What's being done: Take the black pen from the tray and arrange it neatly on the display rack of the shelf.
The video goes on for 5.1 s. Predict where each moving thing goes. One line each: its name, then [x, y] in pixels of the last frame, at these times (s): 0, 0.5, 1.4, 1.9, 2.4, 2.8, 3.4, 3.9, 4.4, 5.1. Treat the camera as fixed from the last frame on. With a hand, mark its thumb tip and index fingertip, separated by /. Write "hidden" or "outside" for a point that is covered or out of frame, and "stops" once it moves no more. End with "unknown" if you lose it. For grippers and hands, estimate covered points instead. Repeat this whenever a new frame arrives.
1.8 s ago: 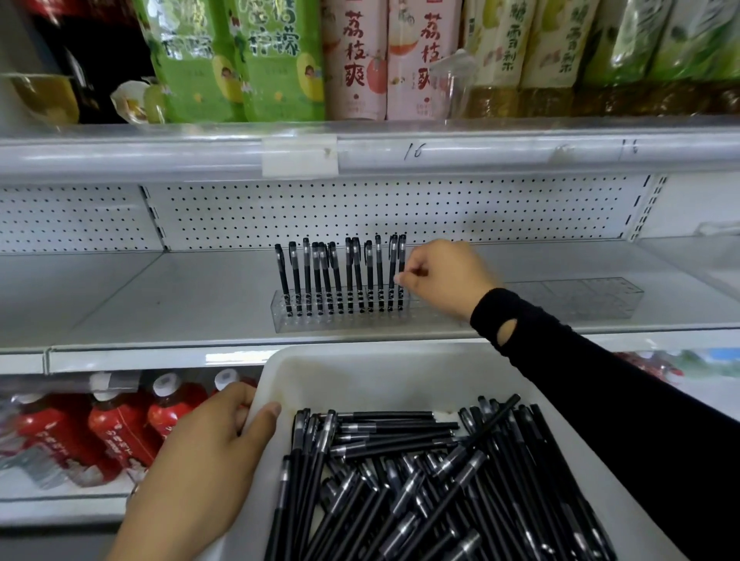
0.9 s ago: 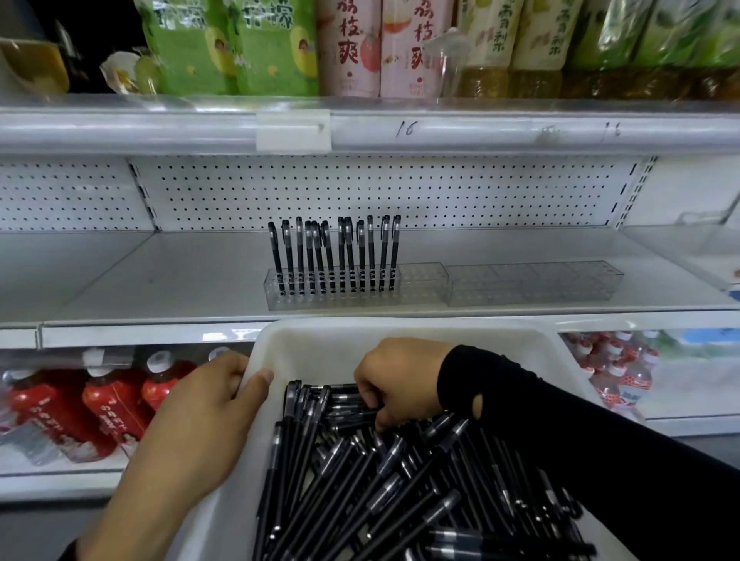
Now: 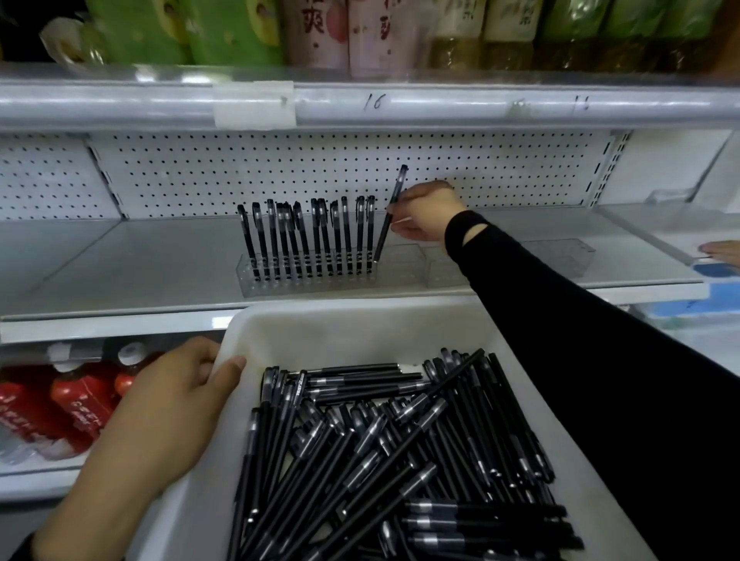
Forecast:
white plastic tray: [387, 428] [386, 424] [387, 422] [394, 428] [391, 425] [393, 425] [395, 417] [397, 417] [395, 418] [395, 422]
black pen: [388, 215] [387, 213] [378, 235] stops
black pen: hidden hidden hidden hidden [341, 374] [341, 302] [412, 209] [389, 223] [387, 233] [387, 233]
right hand: [388, 212]/[391, 207] [387, 210]/[389, 220] [381, 228]/[400, 236] [362, 394]/[361, 378] [349, 378]/[362, 379] [336, 295]/[317, 305] [408, 212]/[411, 209] [392, 221]/[390, 225] [394, 228]/[406, 210] [358, 394]/[356, 378]

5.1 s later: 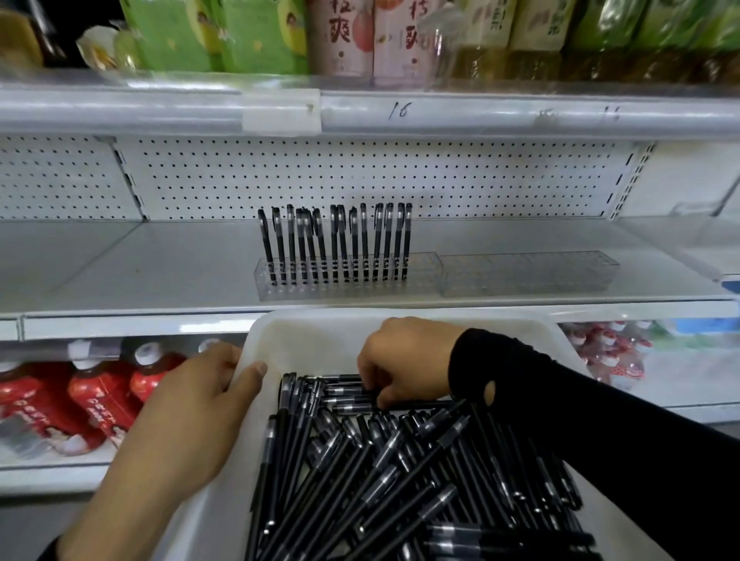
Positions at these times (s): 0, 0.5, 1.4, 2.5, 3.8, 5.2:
white plastic tray: [414, 435] [415, 432] [411, 425] [415, 416] [414, 425] [414, 438]
black pen: hidden hidden [379, 342] [418, 228] [415, 241] [419, 241]
right hand: [375, 403]/[373, 387] [387, 397]/[399, 382] [389, 347]/[390, 341] [417, 240]/[422, 247] [413, 231]/[434, 244] [407, 282]/[409, 279]

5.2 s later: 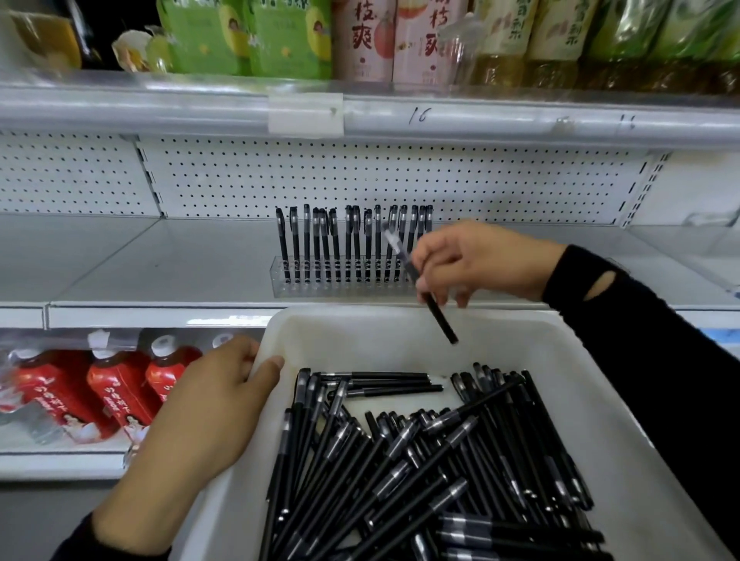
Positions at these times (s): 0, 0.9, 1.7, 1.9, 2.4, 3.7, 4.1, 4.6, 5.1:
white plastic tray: [425, 433] [422, 439] [422, 436] [418, 449] [425, 455] [430, 428] [427, 422] stops
black pen: [421, 286] [447, 228] [442, 245] [439, 239] stops
black pen: hidden hidden hidden hidden hidden [395, 339] [400, 330] [406, 317] [462, 235]
right hand: [422, 281]/[424, 279] [446, 229]/[448, 236] [438, 248]/[458, 255] [420, 258]/[451, 263] [381, 384]/[383, 378] [397, 349]/[402, 345] [389, 322]/[399, 328] [396, 305]/[408, 315] [459, 227]/[460, 233]

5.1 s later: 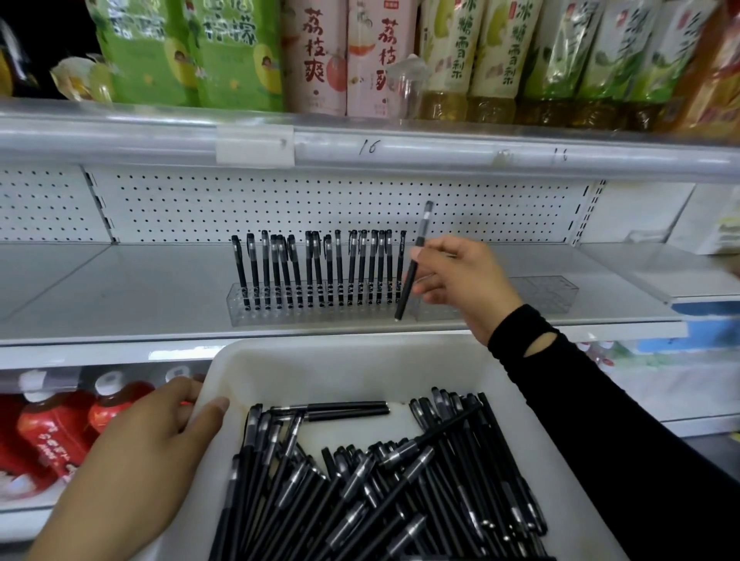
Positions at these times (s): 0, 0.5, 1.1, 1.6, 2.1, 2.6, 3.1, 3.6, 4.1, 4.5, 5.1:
white plastic tray: [385, 448] [386, 448] [388, 446] [381, 438] [358, 430] [358, 430] [369, 439] [372, 450] [374, 456] [377, 460] [378, 476]
black pen: [414, 261] [332, 232] [279, 252] [260, 246] [240, 255] [241, 274] stops
black pen: hidden hidden hidden hidden hidden hidden hidden hidden hidden [230, 461] [228, 398]
black pen: hidden hidden hidden hidden hidden hidden hidden hidden hidden [239, 462] [238, 401]
left hand: [222, 395]/[225, 413] [224, 394]/[228, 411] [222, 394]/[224, 412] [222, 393]/[219, 417] [208, 389]/[207, 408] [208, 390]/[209, 409] [210, 391]/[206, 415] stops
right hand: [413, 252]/[414, 259] [327, 232]/[327, 230] [276, 248]/[279, 251] [256, 245]/[261, 246] [242, 252]/[247, 261] [238, 274]/[253, 279] [232, 317]/[265, 335] [276, 465]/[274, 455] [261, 427]/[267, 422] [220, 435]/[225, 388] [235, 353]/[238, 352]

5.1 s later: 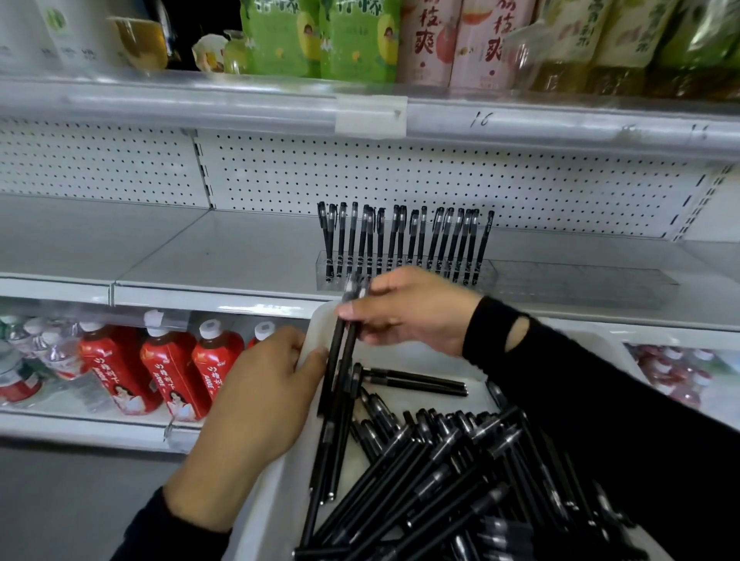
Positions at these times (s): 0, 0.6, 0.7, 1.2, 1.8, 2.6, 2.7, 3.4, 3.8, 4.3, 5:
white plastic tray: [472, 437] [479, 445] [475, 446] [471, 438] [469, 430] [468, 425] [466, 421] [462, 416] [461, 416] [459, 414] [467, 437]
black pen: [336, 347] [364, 210] [354, 216] [339, 224] [357, 212] [364, 241] [354, 201] [346, 217] [340, 229] [339, 243] [335, 243]
black pen: [349, 349] [372, 216] [364, 222] [350, 227] [373, 219] [409, 409] stops
right hand: [345, 308]/[345, 308] [360, 196]/[367, 195] [353, 200]/[364, 200] [337, 201]/[347, 207] [349, 195]/[357, 198] [347, 208]/[349, 221] [350, 181]/[353, 191] [349, 216]/[343, 213] [340, 224]/[339, 226] [341, 240]/[345, 239] [350, 283]/[361, 293]

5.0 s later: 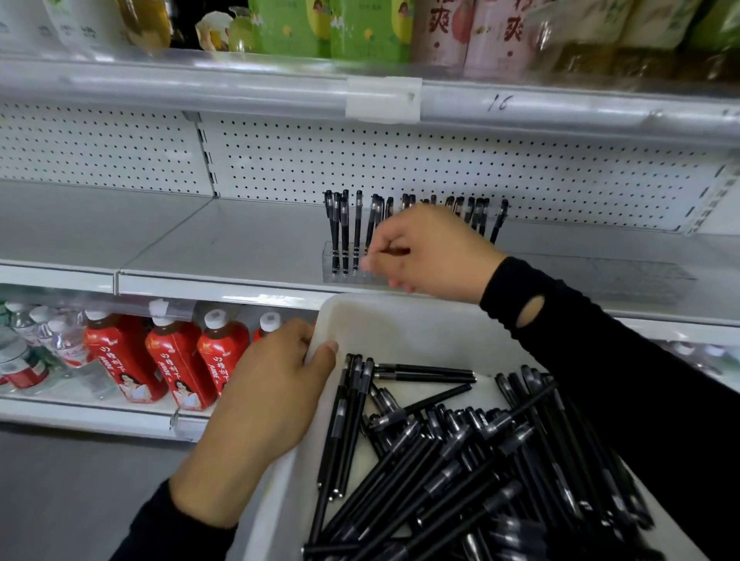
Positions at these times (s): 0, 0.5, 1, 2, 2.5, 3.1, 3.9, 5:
white plastic tray: [480, 434] [487, 442] [481, 439] [473, 419] [482, 430] [483, 429] [482, 432] [471, 423]
black pen: [421, 405] [409, 395] [373, 188] [359, 234] stops
black pen: hidden hidden hidden hidden hidden hidden [392, 209] [375, 208]
right hand: [360, 274]/[371, 285] [407, 404]/[408, 396] [368, 197]/[373, 199] [356, 242]/[370, 244] [357, 296]/[377, 306] [358, 419]/[380, 415] [376, 213]/[378, 207] [380, 205]/[377, 204]

